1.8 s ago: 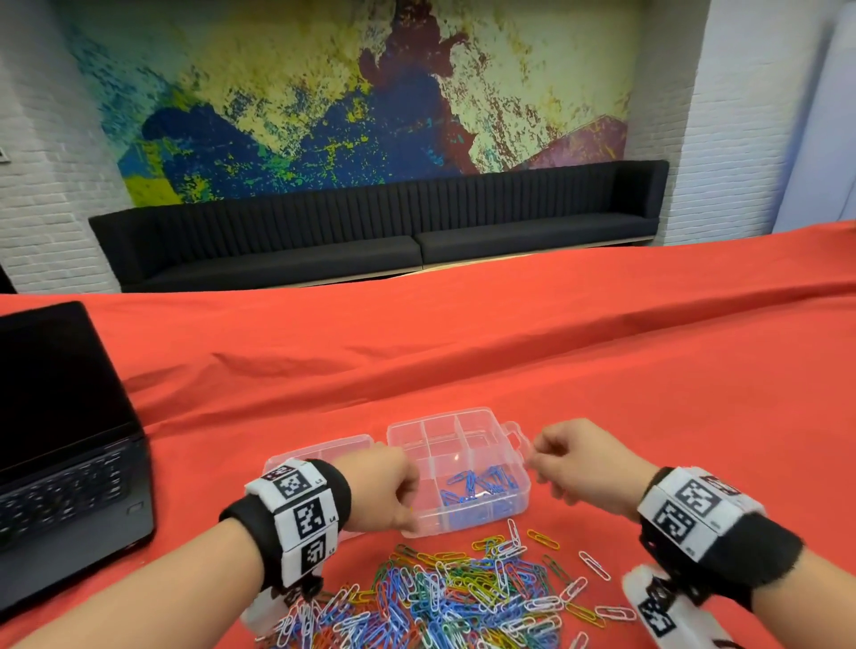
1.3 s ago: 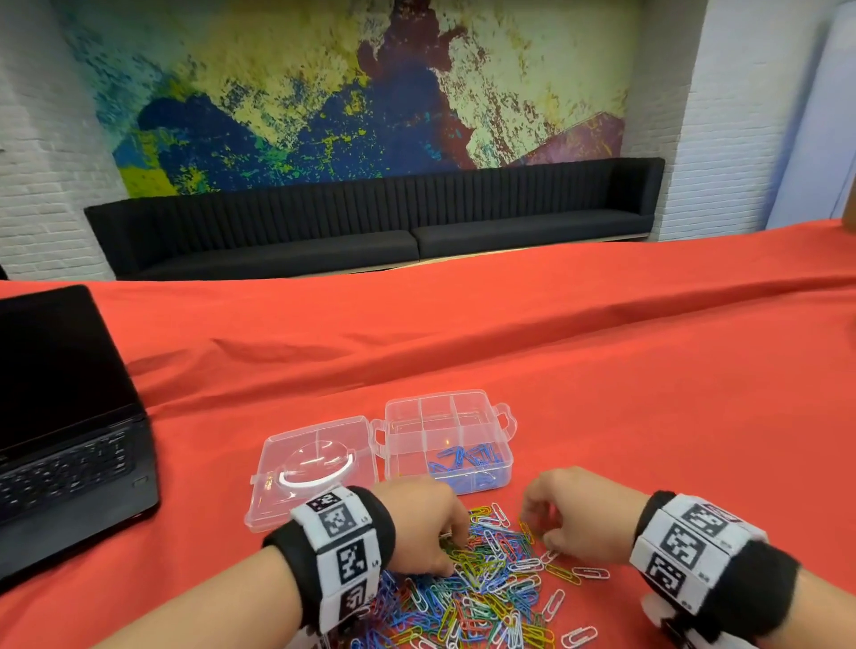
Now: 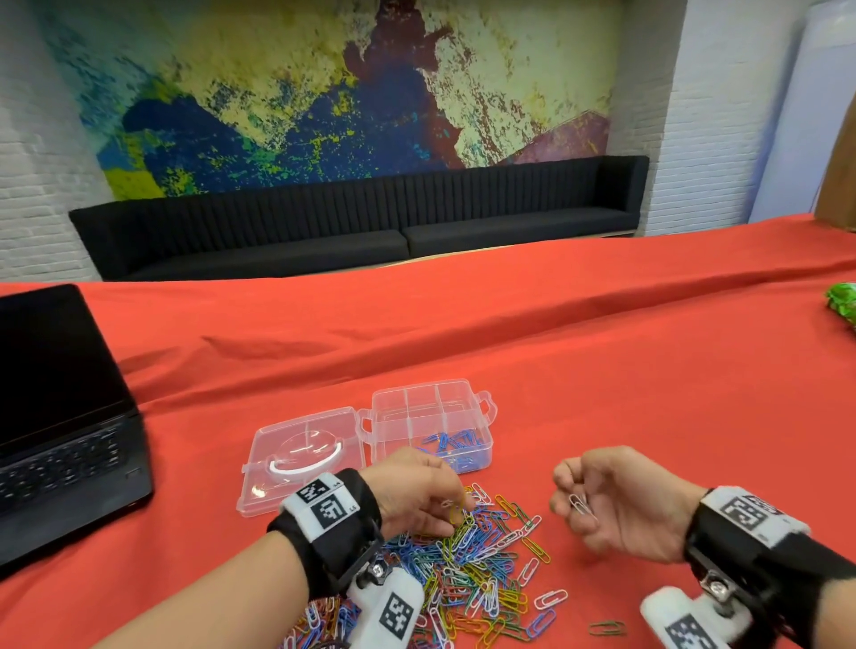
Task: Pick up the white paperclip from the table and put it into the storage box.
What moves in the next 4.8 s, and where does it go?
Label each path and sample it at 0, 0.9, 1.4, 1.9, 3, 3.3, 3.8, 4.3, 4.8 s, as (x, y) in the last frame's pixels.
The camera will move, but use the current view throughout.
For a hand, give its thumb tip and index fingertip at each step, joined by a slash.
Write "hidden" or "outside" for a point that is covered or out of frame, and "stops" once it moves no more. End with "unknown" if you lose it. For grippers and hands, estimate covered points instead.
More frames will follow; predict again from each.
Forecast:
bunch of white paperclips: (580, 504) (587, 507) (595, 532) (604, 558) (588, 543) (591, 554) (596, 575) (602, 598) hidden
bunch of white paperclips: (448, 504) hidden hidden hidden (444, 550) (427, 556) (427, 575) (407, 555) (388, 535)
left hand: (464, 504)/(459, 494) (489, 520)/(489, 534) (474, 521)/(472, 525) (521, 587)/(477, 590) (452, 554)/(435, 548) (429, 544)/(433, 557) (452, 545)/(442, 573) outside (403, 500)/(404, 530)
right hand: (578, 491)/(570, 483) (594, 498)/(585, 498) (534, 573)/(532, 559) (570, 539)/(584, 555) (552, 531)/(571, 536) (533, 552)/(522, 571) (532, 588)/(541, 599) (581, 533)/(550, 587) (529, 532)/(501, 533)

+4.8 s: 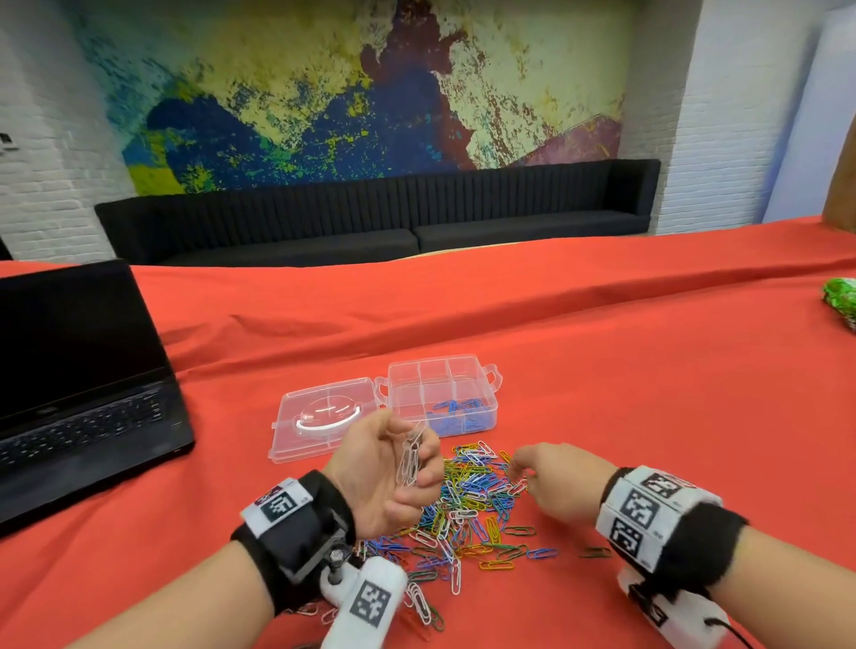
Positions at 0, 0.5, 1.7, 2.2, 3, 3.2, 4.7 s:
bunch of white paperclips: hidden hidden hidden hidden (534, 418) hidden (571, 411)
left hand: (422, 431)/(423, 453) (473, 489)/(473, 481) (470, 452)/(468, 456) (472, 445)/(467, 442) (478, 438)/(475, 437) (474, 446)/(475, 447) (499, 483)/(483, 473)
right hand: (530, 474)/(506, 478) (529, 473)/(538, 482) (509, 438)/(501, 450) (490, 441)/(494, 440) (515, 412)/(511, 417) (515, 431)/(502, 447) (556, 395)/(560, 403)

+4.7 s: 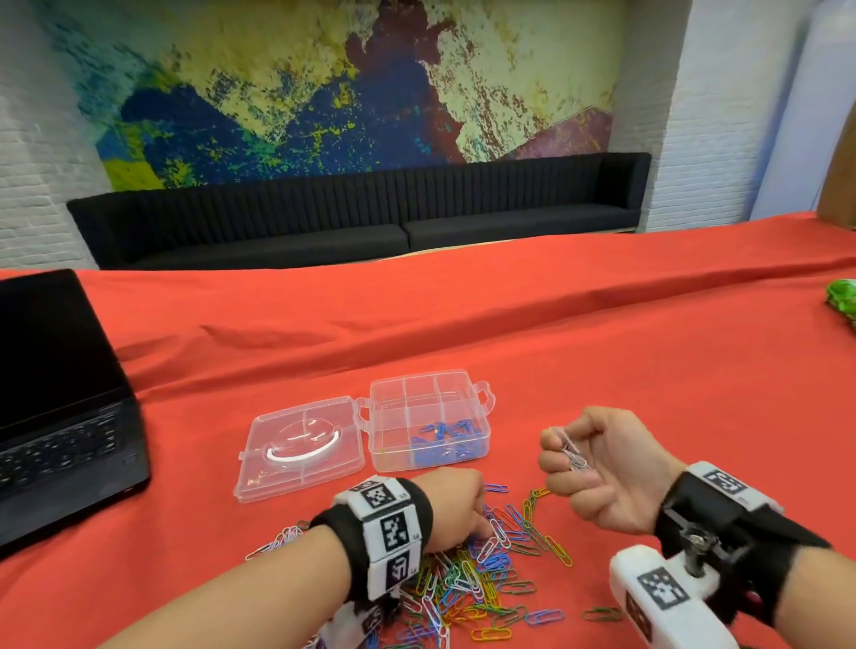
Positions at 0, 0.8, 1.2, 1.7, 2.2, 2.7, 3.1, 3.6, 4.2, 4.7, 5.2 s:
bunch of white paperclips: (572, 451) hidden hidden hidden hidden (542, 528) (519, 541) (495, 555) (555, 498) (515, 468) (519, 470)
bunch of white paperclips: hidden hidden (455, 489) (412, 517) (362, 550) (358, 539) (354, 530) (350, 519) (396, 510) (427, 504) (405, 504)
left hand: (490, 527)/(473, 514) (484, 540)/(470, 540) (462, 497)/(446, 501) (441, 609)/(436, 595) (388, 533)/(378, 546) outside/(439, 635) (438, 648)/(437, 633) (379, 488)/(377, 505) (455, 558)/(445, 553) (431, 495)/(423, 504) (431, 515)/(428, 521)
right hand: (555, 432)/(559, 442) (522, 540)/(526, 535) (520, 530)/(543, 547) (493, 565)/(483, 597) (461, 557)/(478, 571) (504, 519)/(523, 521) (463, 539)/(478, 563) (484, 574)/(513, 582) (533, 489)/(536, 491) (488, 459)/(502, 465) (496, 462)/(506, 470)

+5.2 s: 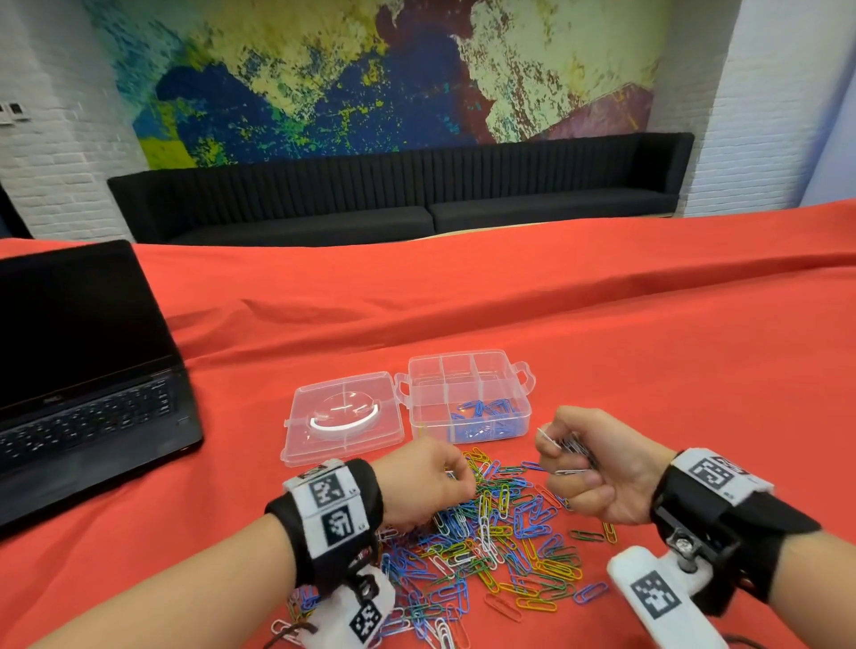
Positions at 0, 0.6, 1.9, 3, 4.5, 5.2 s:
bunch of white paperclips: (568, 448) (579, 420) (523, 357) hidden (515, 369) (515, 371)
bunch of white paperclips: (451, 475) hidden (430, 348) (434, 381) stops
left hand: (476, 487)/(473, 493) (485, 531)/(486, 516) (427, 346)/(419, 355) (423, 322)/(429, 330) (421, 378)/(420, 376) (426, 381)/(432, 387)
right hand: (544, 440)/(556, 447) (572, 414)/(576, 416) (502, 366)/(504, 384) (505, 347)/(499, 355) (503, 384)/(511, 389) (504, 384)/(512, 392)

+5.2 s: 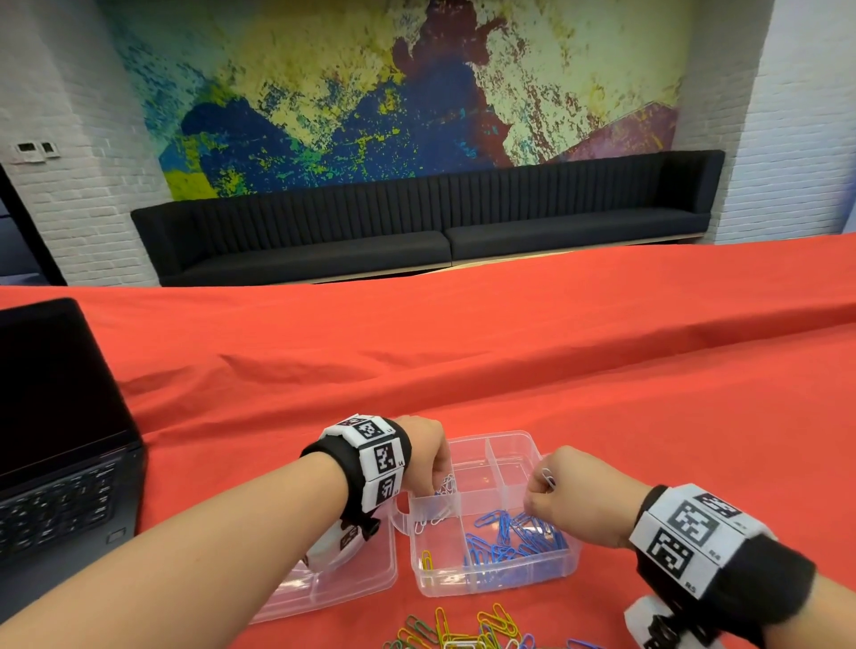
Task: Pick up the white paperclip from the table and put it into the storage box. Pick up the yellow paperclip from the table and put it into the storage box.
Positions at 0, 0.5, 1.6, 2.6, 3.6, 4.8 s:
clear plastic storage box: (488, 514) (488, 514) (483, 506) (492, 506) (504, 523) (504, 523)
bunch of white paperclips: (547, 476) (547, 476) (563, 495) (451, 462) (442, 491) (442, 491)
left hand: (427, 480)/(435, 488) (423, 496)/(419, 487) (394, 456)/(424, 472) (409, 481)/(418, 457) (409, 469)/(462, 491) outside
right hand: (532, 497)/(544, 513) (535, 495)/(553, 511) (531, 526)/(537, 540) (445, 395)/(425, 416) (490, 485)/(449, 465) outside

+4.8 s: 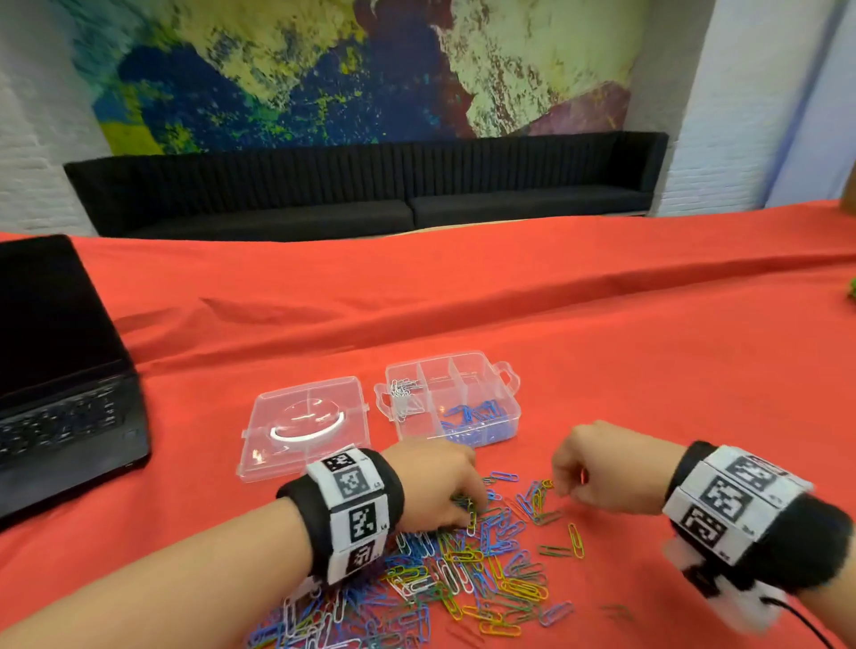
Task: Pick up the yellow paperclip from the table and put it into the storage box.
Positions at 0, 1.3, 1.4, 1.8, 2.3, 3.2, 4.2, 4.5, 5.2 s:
bunch of yellow paperclips: (542, 492) (546, 532) (570, 512) (586, 486) hidden hidden (498, 627) (528, 591) (506, 624)
bunch of yellow paperclips: (471, 519) (455, 527) (457, 521) hidden hidden hidden (452, 614) (464, 618) (361, 547)
left hand: (474, 515)/(490, 503) (466, 519)/(476, 513) (459, 506)/(474, 510) (508, 566)/(503, 563) (490, 574)/(477, 573) (538, 499)/(546, 497) (453, 610)/(456, 597) (460, 599)/(455, 598) (402, 497)/(379, 534)
right hand: (575, 484)/(557, 494) (562, 553)/(562, 546) (592, 531)/(570, 513) (564, 458)/(563, 493) (575, 458)/(574, 465) (596, 494)/(586, 503) (499, 626)/(490, 606) (550, 622)/(546, 618) (526, 605)/(536, 629)

